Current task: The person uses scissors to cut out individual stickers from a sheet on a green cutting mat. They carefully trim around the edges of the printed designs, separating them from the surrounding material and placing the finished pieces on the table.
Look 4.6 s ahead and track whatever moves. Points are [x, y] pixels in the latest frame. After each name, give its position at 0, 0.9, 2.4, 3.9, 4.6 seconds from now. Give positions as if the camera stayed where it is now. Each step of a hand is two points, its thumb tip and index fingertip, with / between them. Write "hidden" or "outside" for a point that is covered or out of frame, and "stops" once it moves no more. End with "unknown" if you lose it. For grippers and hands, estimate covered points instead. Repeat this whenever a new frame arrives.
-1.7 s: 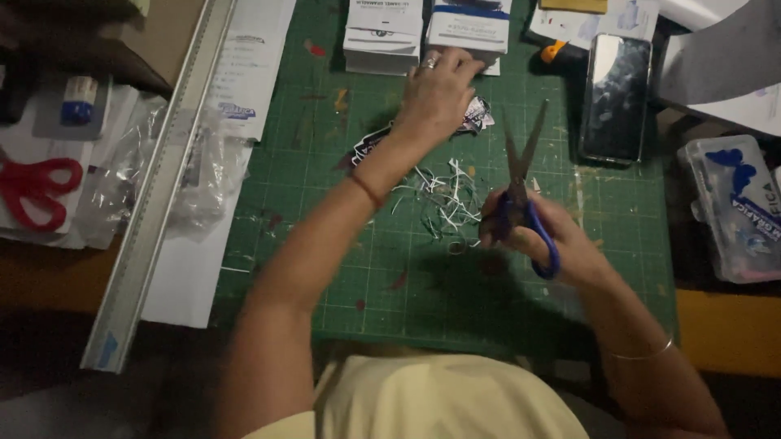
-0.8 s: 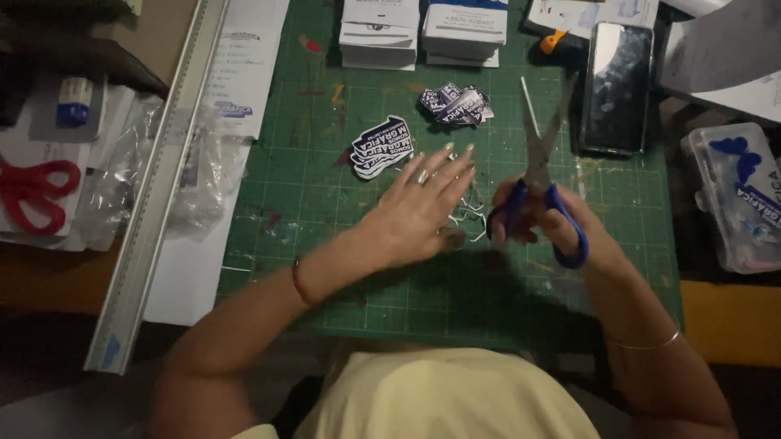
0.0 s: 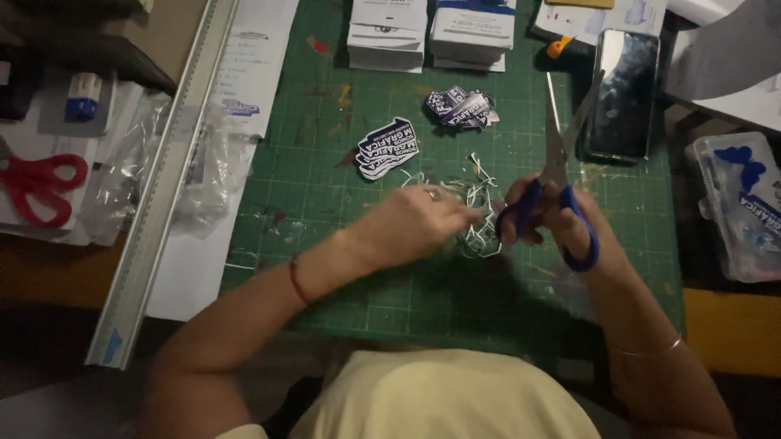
blue-handled scissors: [554, 173] [524, 188] [485, 200] [488, 199] [517, 185]
navy and white M Gráfica sticker: [389, 141] [438, 133] [450, 172] [461, 187] [483, 168]
left hand: [463, 218]/[474, 214] [426, 153]/[436, 131] [467, 174]/[468, 174] [467, 192]/[470, 196] [491, 220]/[491, 200]
right hand: [563, 211]/[520, 198] [499, 233]/[494, 198] [468, 258]/[463, 234] [469, 259]/[469, 239] [484, 232]/[484, 215]

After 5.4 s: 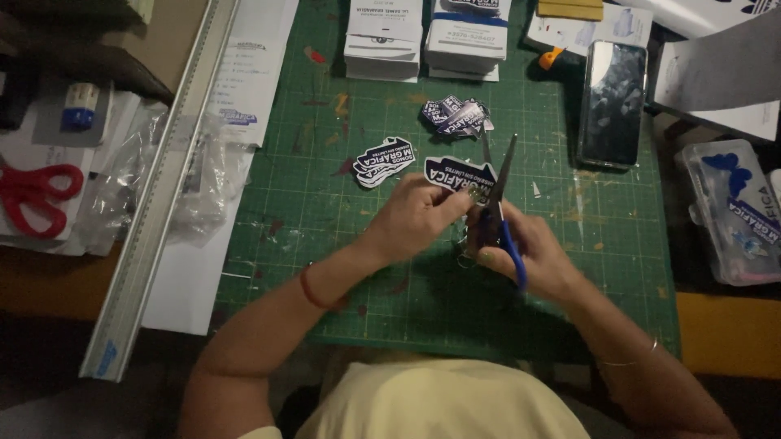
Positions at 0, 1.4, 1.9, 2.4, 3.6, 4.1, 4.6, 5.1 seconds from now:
navy and white M Gráfica sticker: [463, 179] [454, 189] [469, 181] [466, 170] [474, 159] [476, 161] [478, 165] [481, 168]
left hand: [465, 202]/[450, 230] [460, 211]/[448, 232] [465, 202]/[456, 227] [458, 182]/[458, 206] [469, 185]/[450, 198] [468, 184]/[443, 201] [472, 187]/[444, 205] [470, 194]/[451, 215]

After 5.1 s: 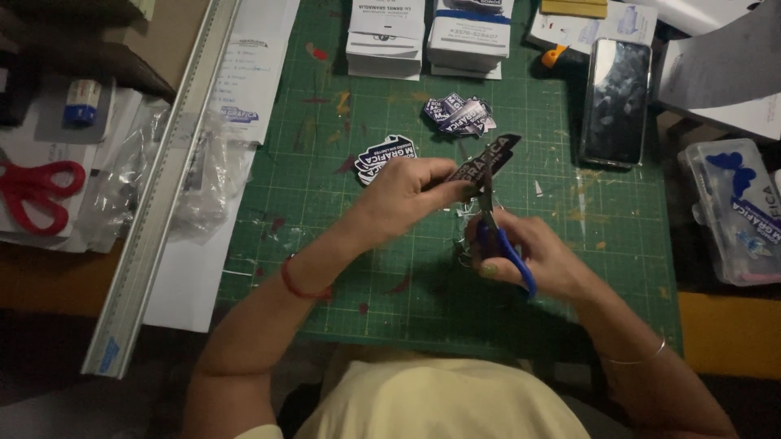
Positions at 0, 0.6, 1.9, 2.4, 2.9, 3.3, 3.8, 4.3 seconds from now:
blue-handled scissors: [486, 205] [481, 208] [484, 205] [493, 205] [498, 208] [498, 210] [505, 206] [511, 201]
navy and white M Gráfica sticker: [483, 166] [493, 171] [502, 172] [489, 166] [487, 170] [488, 174] [494, 183] [496, 193]
left hand: [472, 192]/[453, 213] [472, 184]/[463, 200] [468, 181]/[459, 193] [474, 203]/[462, 219] [485, 203]/[471, 241] [488, 207]/[476, 243] [488, 213]/[476, 242] [494, 227]/[466, 249]
right hand: [473, 273]/[475, 250] [469, 273]/[464, 248] [468, 269]/[464, 244] [470, 267]/[472, 250] [471, 262]/[470, 245] [478, 264]/[470, 243] [477, 252]/[478, 245] [484, 251]/[483, 236]

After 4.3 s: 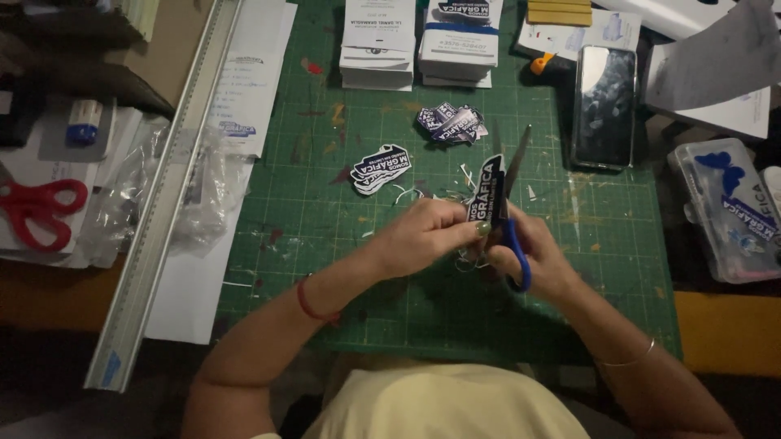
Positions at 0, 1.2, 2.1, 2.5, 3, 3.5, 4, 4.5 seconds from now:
blue-handled scissors: [502, 206] [487, 209] [487, 212] [481, 215] [478, 212] [474, 219] [473, 218] [491, 216]
navy and white M Gráfica sticker: [487, 199] [464, 208] [463, 213] [455, 214] [452, 207] [456, 208] [452, 211] [473, 226]
left hand: [485, 233]/[460, 254] [460, 196]/[465, 203] [466, 198]/[456, 214] [457, 207]/[454, 217] [449, 199]/[465, 195] [453, 200]/[464, 198] [450, 200]/[463, 199] [471, 208]/[458, 233]
right hand: [477, 256]/[476, 242] [461, 266]/[464, 244] [459, 273]/[470, 253] [461, 279]/[466, 255] [468, 280]/[467, 255] [456, 278]/[459, 253] [460, 281]/[461, 257] [470, 274]/[463, 252]

